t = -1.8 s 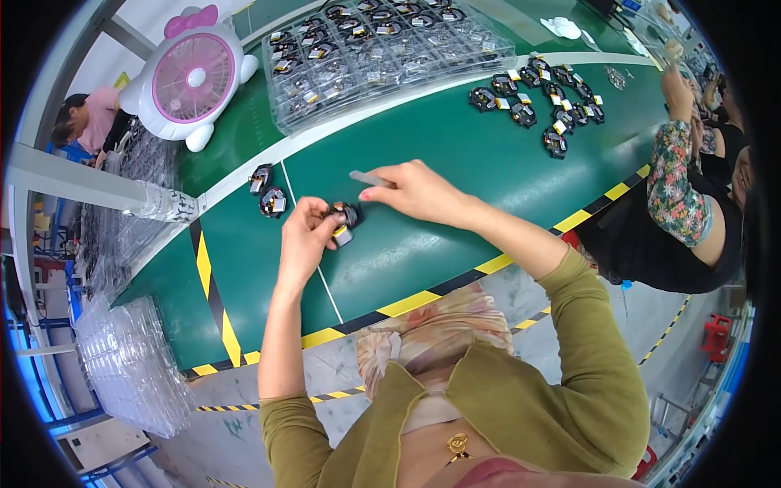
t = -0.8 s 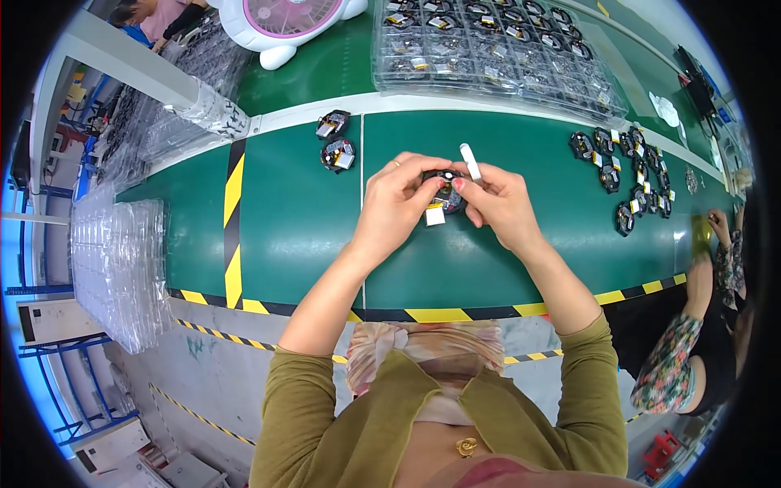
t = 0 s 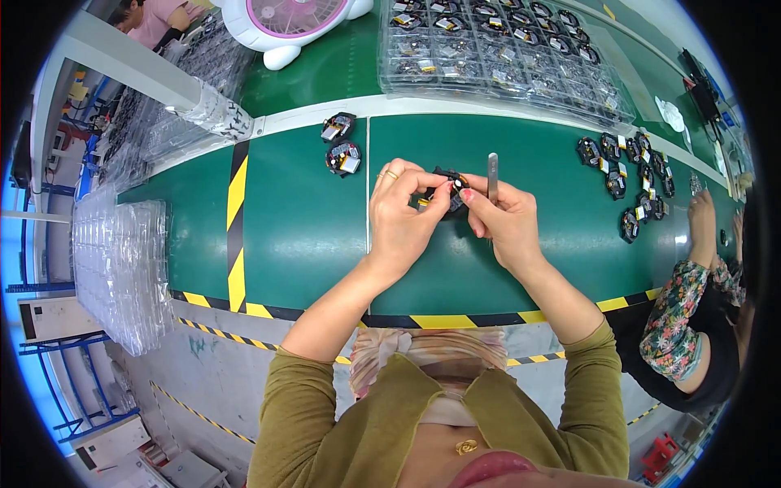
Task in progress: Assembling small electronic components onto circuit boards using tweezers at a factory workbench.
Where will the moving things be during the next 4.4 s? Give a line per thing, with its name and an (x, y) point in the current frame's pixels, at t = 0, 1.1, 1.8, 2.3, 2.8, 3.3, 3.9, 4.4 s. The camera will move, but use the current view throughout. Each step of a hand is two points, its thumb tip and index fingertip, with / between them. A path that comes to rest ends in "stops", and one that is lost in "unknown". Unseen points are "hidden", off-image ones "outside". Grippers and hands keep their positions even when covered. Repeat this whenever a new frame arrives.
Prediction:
metal tweezers: (493, 189) (484, 189) (504, 179) (540, 175) (495, 173) (489, 179) (487, 191) (485, 189)
round black circuit module with battery: (448, 193) (441, 184) (450, 194) (438, 181) (431, 176) stops
left hand: (445, 189)/(438, 185) (429, 178)/(425, 155) (440, 186)/(452, 172) (427, 179)/(441, 161) (423, 173)/(437, 157) stops
right hand: (466, 194)/(457, 178) (464, 198)/(465, 172) (486, 176)/(484, 160) (541, 146)/(511, 144) (501, 161)/(483, 160) (488, 170)/(474, 167) (475, 190)/(468, 176) (475, 193)/(468, 176)

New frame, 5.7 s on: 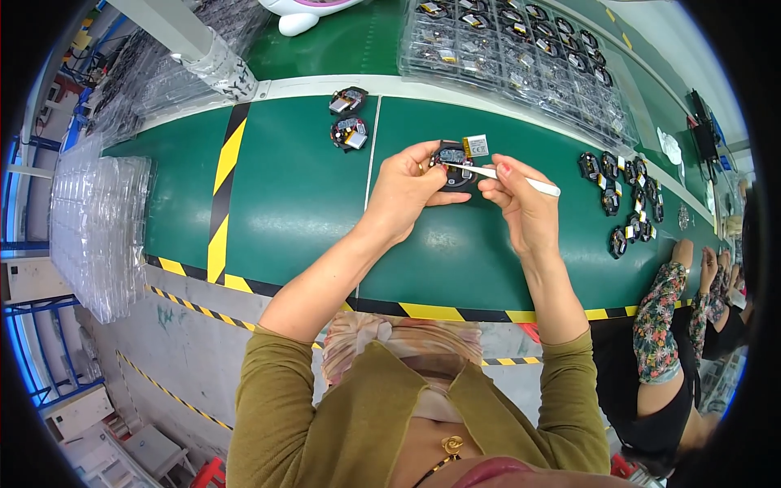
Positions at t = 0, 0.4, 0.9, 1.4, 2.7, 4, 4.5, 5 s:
metal tweezers: (503, 177) (503, 177) (504, 175) (507, 176) (473, 180) (474, 143) (502, 160) (491, 200)
round black circuit module with battery: (453, 167) (452, 165) (452, 168) (456, 173) (432, 165) (575, 147) stops
round black circuit module with battery: (349, 133) (349, 133) (349, 133) (349, 133) (349, 133) (441, 154) (459, 173) (456, 180)
left hand: (447, 168)/(459, 147) (449, 169)/(460, 145) (448, 172)/(461, 147) (452, 174)/(464, 152) (429, 148)/(437, 148) (435, 157)/(437, 124) (443, 160)/(452, 142) (443, 175)/(459, 156)
right hand: (507, 167)/(493, 157) (509, 168)/(496, 158) (510, 166)/(497, 155) (513, 165)/(499, 152) (470, 195)/(471, 185) (465, 157)/(461, 158) (482, 169)/(473, 163) (474, 189)/(474, 166)

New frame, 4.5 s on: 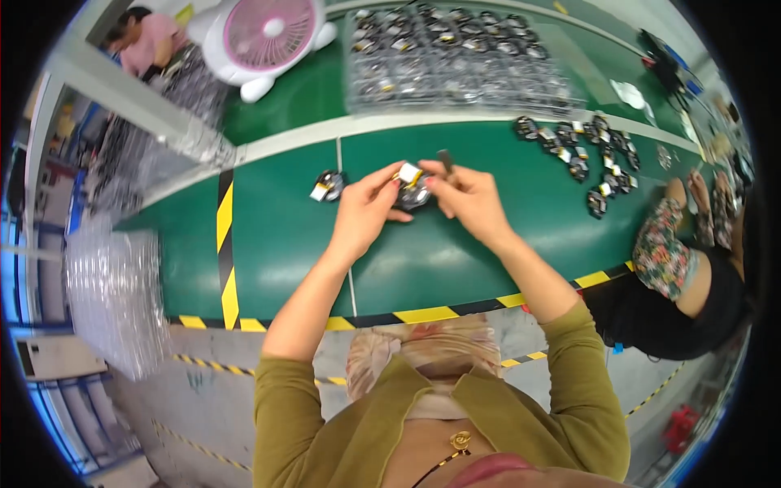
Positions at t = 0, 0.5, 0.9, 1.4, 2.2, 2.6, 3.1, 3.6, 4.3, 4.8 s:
metal tweezers: (448, 167) (444, 205) (452, 186) (438, 211) (443, 188) (491, 179) (444, 189) (442, 200) (447, 185) (445, 185)
round black circuit module with battery: (411, 190) (404, 197) (410, 197) (411, 193) (413, 207) (399, 192) stops
left hand: (397, 183)/(402, 165) (398, 196)/(408, 176) (407, 202)/(414, 180) (411, 202)/(416, 177) (408, 205)/(417, 184) (394, 189)/(404, 181) (392, 190)/(407, 185) (389, 190)/(403, 184) (395, 189)/(410, 183) (395, 190)/(406, 178)
right hand: (431, 181)/(424, 178) (428, 201)/(419, 181) (431, 194)/(428, 175) (423, 207)/(420, 194) (427, 196)/(423, 182) (490, 150)/(463, 158) (440, 182)/(428, 179) (430, 196)/(422, 188) (446, 178)/(433, 175) (445, 178)/(434, 173)

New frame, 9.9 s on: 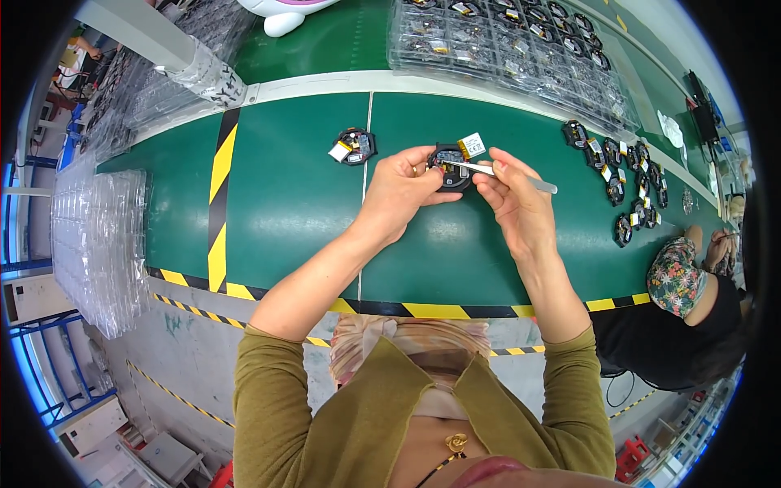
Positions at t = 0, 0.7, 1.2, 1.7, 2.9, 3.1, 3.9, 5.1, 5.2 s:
metal tweezers: (500, 174) (505, 176) (509, 176) (460, 213) (482, 169) (497, 173) (498, 182) (503, 196) (502, 196)
round black circuit module with battery: (449, 168) (449, 169) (452, 171) (441, 164) (453, 185) (453, 179) (452, 180) stops
left hand: (442, 167)/(455, 151) (443, 167)/(455, 152) (445, 166)/(458, 154) (430, 149)/(445, 146) (453, 190)/(457, 167) (452, 176)/(440, 156) (446, 171)/(444, 165) (441, 178)/(442, 174) (440, 177)/(442, 176)

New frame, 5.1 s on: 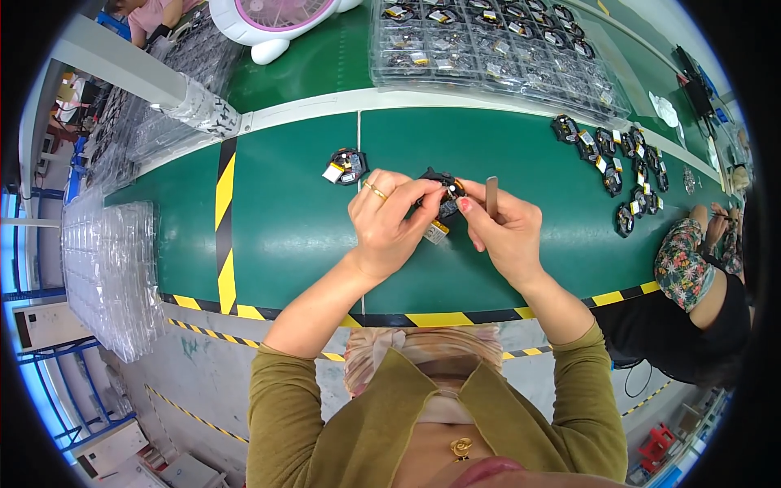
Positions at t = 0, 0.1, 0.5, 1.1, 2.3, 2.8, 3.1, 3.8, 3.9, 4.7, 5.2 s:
metal tweezers: (492, 201) (491, 201) (491, 203) (492, 190) (457, 176) (494, 157) (473, 176) (478, 174) (474, 176) (478, 189) (474, 188)
round black circuit module with battery: (442, 195) (440, 195) (440, 197) (449, 205) (574, 162) stops
round black circuit module with battery: (348, 166) (348, 166) (348, 166) (348, 166) (404, 182) (454, 173) (432, 190) (435, 191) (435, 191) (429, 197) (427, 184)
left hand: (430, 190)/(429, 187) (428, 190)/(429, 188) (430, 191)/(429, 190) (442, 197)/(442, 178) (400, 185)/(404, 167) (428, 181)/(435, 154) (422, 182)/(421, 170) (429, 189)/(424, 180) (429, 188)/(424, 180) (424, 194)/(419, 188) (414, 178)/(414, 161)
right hand: (465, 203)/(455, 183) (464, 204)/(454, 185) (465, 206)/(456, 201) (471, 198)/(461, 181) (455, 184)/(453, 156) (471, 170)/(462, 152) (452, 191)/(444, 174) (454, 189)/(448, 175) (452, 193)/(446, 177) (452, 200)/(445, 182) (450, 195)/(454, 167)

